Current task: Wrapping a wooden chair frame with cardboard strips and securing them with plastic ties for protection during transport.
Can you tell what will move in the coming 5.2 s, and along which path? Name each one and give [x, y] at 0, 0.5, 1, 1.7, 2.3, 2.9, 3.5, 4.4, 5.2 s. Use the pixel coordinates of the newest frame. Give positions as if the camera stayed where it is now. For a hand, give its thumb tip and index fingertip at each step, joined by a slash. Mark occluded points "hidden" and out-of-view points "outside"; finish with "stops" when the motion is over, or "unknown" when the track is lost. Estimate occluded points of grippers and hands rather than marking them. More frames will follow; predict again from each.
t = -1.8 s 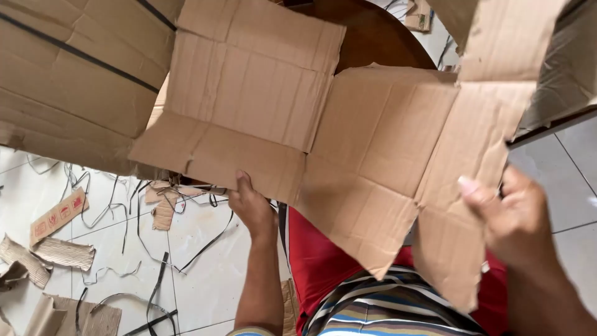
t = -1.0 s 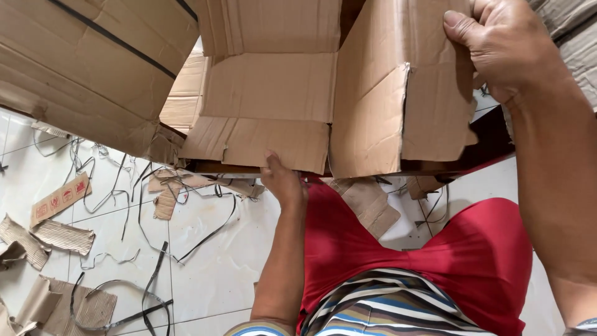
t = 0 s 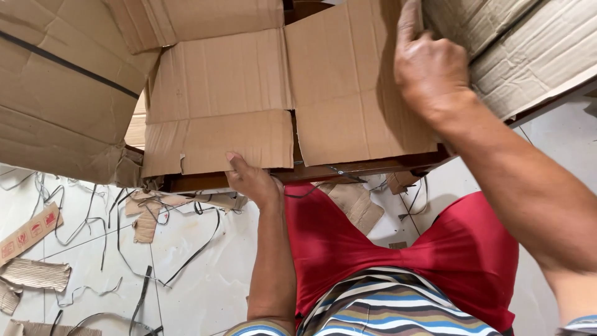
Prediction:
flattened brown cardboard sheet: [289, 73] [284, 70] [292, 70] [303, 85] [300, 102] [293, 97] [290, 88] [296, 88] [295, 95]
black plastic tie: [298, 195] [294, 199] [294, 188] [293, 204] hidden hidden [305, 116] [244, 130] [240, 156]
left hand: [228, 155]/[242, 178] [232, 154]/[243, 176] [273, 137]/[268, 159] [271, 153]/[268, 158] [268, 173]/[268, 169] [269, 132]/[277, 114] [396, 64]/[385, 40] [302, 85]/[289, 69] [307, 105]/[291, 91]
right hand: [419, 54]/[414, 0] [397, 82]/[384, 39] [434, 52]/[420, 3] [424, 40]/[434, 29] [433, 30]/[423, 9] [443, 160]/[455, 101] [423, 147]/[421, 84] [416, 90]/[414, 77] [394, 97]/[399, 79]

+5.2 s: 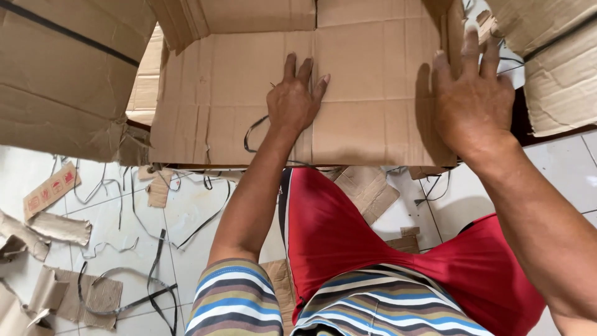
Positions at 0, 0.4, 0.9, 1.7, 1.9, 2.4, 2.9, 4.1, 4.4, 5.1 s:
flattened brown cardboard sheet: [313, 67] [313, 70] [314, 73] [312, 75] [315, 101] [320, 110] [318, 114] [323, 126] stops
black plastic tie: [250, 133] [254, 153] [261, 191] [194, 234] [187, 241] [188, 241] [238, 240] [242, 154] [246, 156] [247, 150]
left hand: [326, 79]/[309, 61] [308, 100]/[297, 84] [272, 171]/[268, 145] [197, 162]/[212, 177] [202, 197]/[221, 206] [219, 200]/[210, 216] [202, 216]/[184, 234] [299, 163]/[283, 135] [307, 183]/[288, 137] [299, 180]/[286, 132]
right hand: [431, 77]/[440, 53] [355, 178]/[343, 125] [356, 176]/[344, 137] [368, 168]/[349, 138] [376, 199]/[356, 172] [369, 208]/[362, 168] [369, 181]/[377, 140] [394, 226]/[365, 191] [372, 216]/[363, 185] [379, 175]/[378, 130]

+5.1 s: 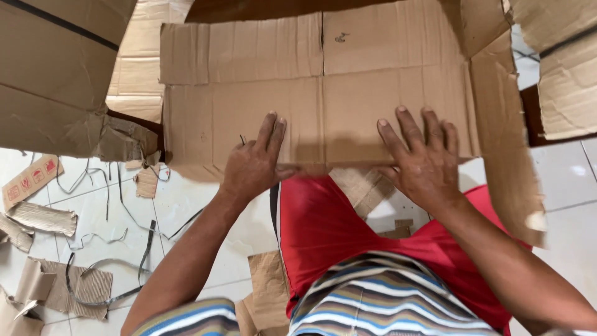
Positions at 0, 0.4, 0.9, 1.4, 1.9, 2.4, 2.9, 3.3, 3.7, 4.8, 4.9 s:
black plastic tie: [243, 140] [243, 138] [241, 138] [242, 138] [232, 126] stops
left hand: [296, 172]/[284, 121] [297, 164]/[282, 120] [303, 163]/[280, 121] [304, 166]/[281, 123] [290, 136]/[270, 104] [287, 134]/[271, 103] stops
right hand: [379, 169]/[381, 123] [392, 151]/[412, 103] [401, 204]/[447, 135] [396, 155]/[424, 106] [394, 77]/[416, 44] [465, 105]/[473, 32] [553, 58]/outside [509, 58]/[511, 19] [468, 92]/[471, 1] [405, 129]/[437, 82] [412, 119]/[455, 73]

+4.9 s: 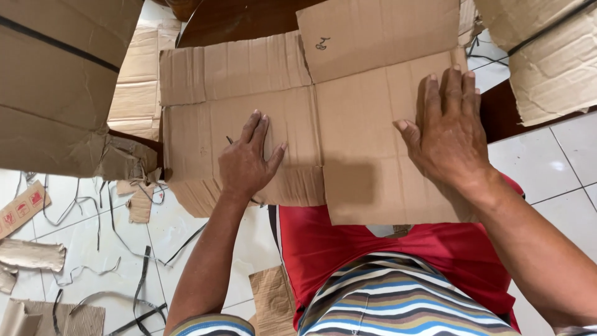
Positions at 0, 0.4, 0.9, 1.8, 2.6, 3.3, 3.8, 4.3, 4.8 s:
black plastic tie: [229, 140] [229, 142] [260, 203] [229, 187] [250, 232] [281, 154] [260, 145] [221, 151] [215, 153]
left hand: [283, 143]/[265, 119] [284, 145]/[267, 120] [293, 121]/[280, 96] [214, 63]/[169, 66] [274, 116]/[259, 96] [331, 183]/[327, 141] [308, 176]/[302, 131] [263, 187]/[258, 132] [271, 189]/[255, 133]
right hand: [401, 123]/[435, 78] [383, 113]/[397, 74] [331, 101]/[336, 63] [324, 88]/[333, 50] [324, 83]/[337, 46] [377, 181]/[361, 134] [378, 170]/[366, 128] [378, 177]/[365, 128] [374, 177]/[362, 126]

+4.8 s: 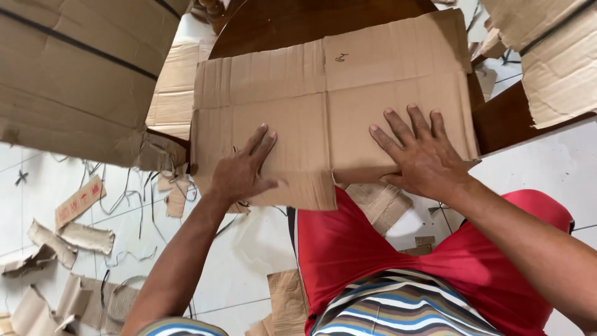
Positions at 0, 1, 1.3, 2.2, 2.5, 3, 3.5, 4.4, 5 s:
flattened brown cardboard sheet: [328, 126] [316, 121] stops
black plastic tie: [235, 151] [413, 174] [497, 136] hidden hidden hidden hidden hidden hidden
left hand: [285, 187]/[273, 134] [367, 114]/[364, 97] [378, 117]/[370, 102] unknown
right hand: [387, 181]/[375, 130] [423, 182]/[406, 197] [501, 145]/[471, 152] unknown

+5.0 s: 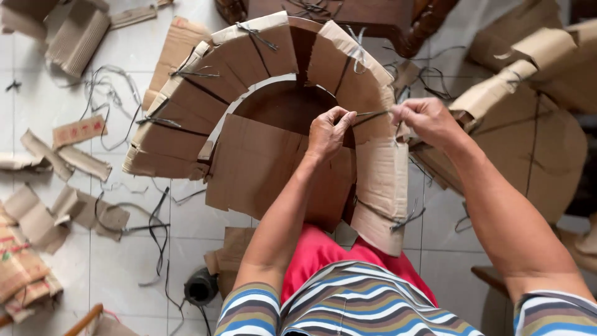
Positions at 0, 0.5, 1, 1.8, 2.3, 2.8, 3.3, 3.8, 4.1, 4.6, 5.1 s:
black plastic tie: [372, 114] [390, 70] [388, 68] [389, 71] [395, 69] [407, 72] [409, 49] [394, 64] [379, 95] [376, 105] [387, 88]
left hand: [355, 113]/[354, 117] [344, 125]/[338, 121] [346, 127]/[340, 126] [360, 69]/[355, 85] [341, 75]/[348, 91] [362, 85]/[362, 100] [353, 114]/[351, 124] [350, 120]/[348, 126] [348, 129]/[345, 132] [366, 102]/[363, 104] [359, 98]/[359, 97]
right hand: [394, 112]/[393, 123] [377, 75]/[393, 85] [374, 71]/[388, 84] [375, 77]/[392, 84] [381, 73]/[394, 78] [402, 61]/[405, 76] [414, 40]/[406, 52] [401, 56]/[399, 68] [367, 84]/[368, 103] [369, 95]/[366, 103] [384, 74]/[382, 80]

